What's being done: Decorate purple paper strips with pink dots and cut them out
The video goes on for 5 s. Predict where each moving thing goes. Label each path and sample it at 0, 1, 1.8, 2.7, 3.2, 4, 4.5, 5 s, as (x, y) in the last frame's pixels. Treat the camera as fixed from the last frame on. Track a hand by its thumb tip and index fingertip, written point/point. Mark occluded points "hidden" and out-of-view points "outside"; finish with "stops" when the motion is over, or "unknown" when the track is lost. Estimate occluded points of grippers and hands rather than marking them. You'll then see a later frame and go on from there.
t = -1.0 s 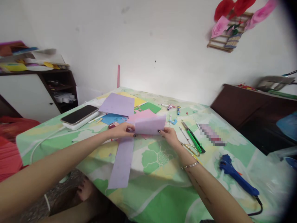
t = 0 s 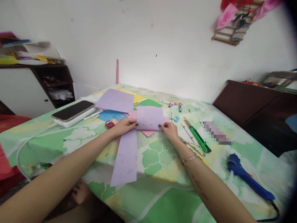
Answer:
purple paper sheet with a long strip: (142, 123) (141, 123) (142, 123) (141, 124) (142, 122) (145, 121) (141, 113) (137, 110)
left hand: (139, 125)/(137, 127) (139, 127)/(137, 127) (138, 127)/(136, 126) (139, 128)/(136, 126) (139, 126)/(136, 125) (140, 123)/(142, 125) (138, 120)/(141, 121) (134, 117)/(137, 119)
right hand: (160, 125)/(163, 130) (160, 126)/(163, 132) (160, 126)/(164, 132) (159, 127)/(164, 129) (161, 126)/(164, 128) (170, 122)/(170, 117) (180, 103)/(182, 103) (171, 102)/(173, 102)

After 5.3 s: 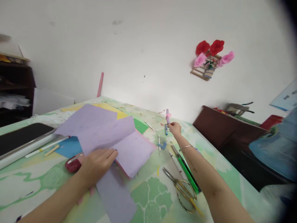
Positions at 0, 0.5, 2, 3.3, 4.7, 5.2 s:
purple paper sheet with a long strip: (118, 142) (121, 152) (119, 157) (118, 160) (121, 169) (118, 157)
small pink and purple paper craft: (168, 117) (147, 142) (143, 149) (154, 133) (159, 131) (159, 131)
gold-handled scissors: (179, 185) (179, 185) (179, 185) (179, 185) (178, 184) (184, 179)
left hand: (112, 154)/(116, 155) (109, 157)/(113, 159) (105, 160)/(110, 159) (107, 171)/(117, 154) (111, 171)/(111, 161) (107, 149)/(106, 151)
right hand: (167, 123)/(169, 123) (155, 159)/(155, 159) (150, 163)/(150, 164) (159, 141)/(160, 143) (184, 195)/(185, 192) (179, 189)/(181, 183)

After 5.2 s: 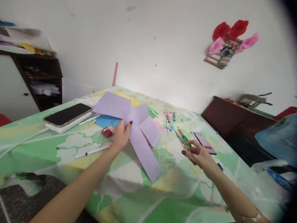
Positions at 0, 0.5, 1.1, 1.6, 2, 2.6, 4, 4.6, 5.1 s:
purple paper sheet with a long strip: (138, 129) (143, 128) (141, 128) (140, 128) (140, 128) (139, 129) (142, 129) (141, 133) (140, 137)
gold-handled scissors: (187, 149) (153, 149) (148, 144) (147, 142) (146, 142) (145, 140) (147, 138) (148, 140) (181, 147)
left hand: (131, 122)/(130, 125) (133, 124)/(132, 123) (135, 125)/(134, 124) (135, 126)/(134, 124) (134, 126)/(132, 123) (134, 126)/(132, 123) (138, 128)/(136, 131) (135, 128)/(135, 128) (131, 132)/(132, 118)
right hand: (182, 150)/(184, 149) (152, 146)/(150, 154) (145, 140)/(146, 146) (143, 139)/(145, 144) (142, 139)/(144, 144) (141, 139)/(143, 144) (144, 134)/(146, 142) (145, 137)/(147, 145) (182, 150)/(182, 149)

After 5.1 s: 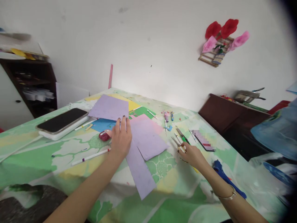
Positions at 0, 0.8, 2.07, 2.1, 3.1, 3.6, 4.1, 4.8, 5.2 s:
purple paper sheet with a long strip: (138, 139) (140, 132) (139, 126) (139, 126) (138, 127) (138, 123) (138, 127) (137, 125) (138, 124)
left hand: (129, 134)/(129, 120) (138, 136)/(135, 138) (137, 130)/(134, 131) (136, 130)/(134, 131) (135, 130)/(132, 126) (144, 135)/(148, 132) (137, 124)/(137, 121) (141, 134)/(148, 133) (139, 135)/(148, 134)
right hand: (181, 150)/(181, 149) (158, 130)/(160, 124) (153, 129)/(157, 133) (153, 129)/(157, 133) (151, 130)/(155, 133) (151, 129)/(156, 132) (155, 128)/(155, 129) (153, 130)/(153, 131) (153, 131)/(154, 131)

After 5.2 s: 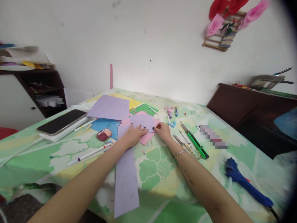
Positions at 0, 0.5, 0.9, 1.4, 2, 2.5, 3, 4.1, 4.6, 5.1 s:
purple paper sheet with a long strip: (137, 122) (138, 122) (136, 125) (138, 125) (143, 126) (143, 125) (146, 123) (142, 127) stops
green utility knife: (195, 142) (195, 142) (195, 142) (195, 142) (195, 142) (195, 142) (195, 142) (191, 137) (184, 140) (189, 139)
left hand: (139, 133)/(149, 131) (141, 135)/(149, 132) (130, 138)/(140, 135) (135, 143)/(134, 138) (135, 138)/(137, 132) (128, 137)/(140, 133) (150, 139)/(156, 134) (145, 148)/(155, 140) unknown
right hand: (155, 128)/(156, 128) (152, 130)/(156, 128) (152, 130)/(156, 128) (154, 129)/(157, 129) (159, 127)/(161, 125) (158, 128)/(160, 128) (159, 129)/(161, 129) (193, 142)/(196, 141) (189, 149)/(192, 148) (192, 146)/(195, 146)

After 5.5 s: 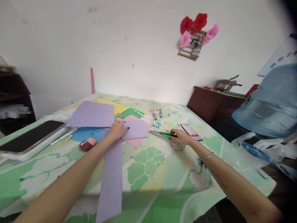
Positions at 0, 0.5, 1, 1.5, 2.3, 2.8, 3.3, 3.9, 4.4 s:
green utility knife: (167, 134) (166, 131) (165, 134) (155, 134) (156, 137) (155, 137) (155, 137) (152, 138) (152, 139)
left hand: (128, 126)/(127, 122) (127, 131)/(127, 127) (127, 131)/(126, 127) (129, 133)/(142, 131) (133, 134)/(143, 133) (139, 136)/(142, 134) stops
right hand: (172, 138)/(170, 136) (171, 135)/(170, 133) (169, 136)/(166, 134) (160, 135)/(156, 133) (162, 137)/(156, 135) (161, 137)/(155, 136) (160, 138)/(155, 137) (159, 139)/(154, 139) (157, 139)/(153, 140)

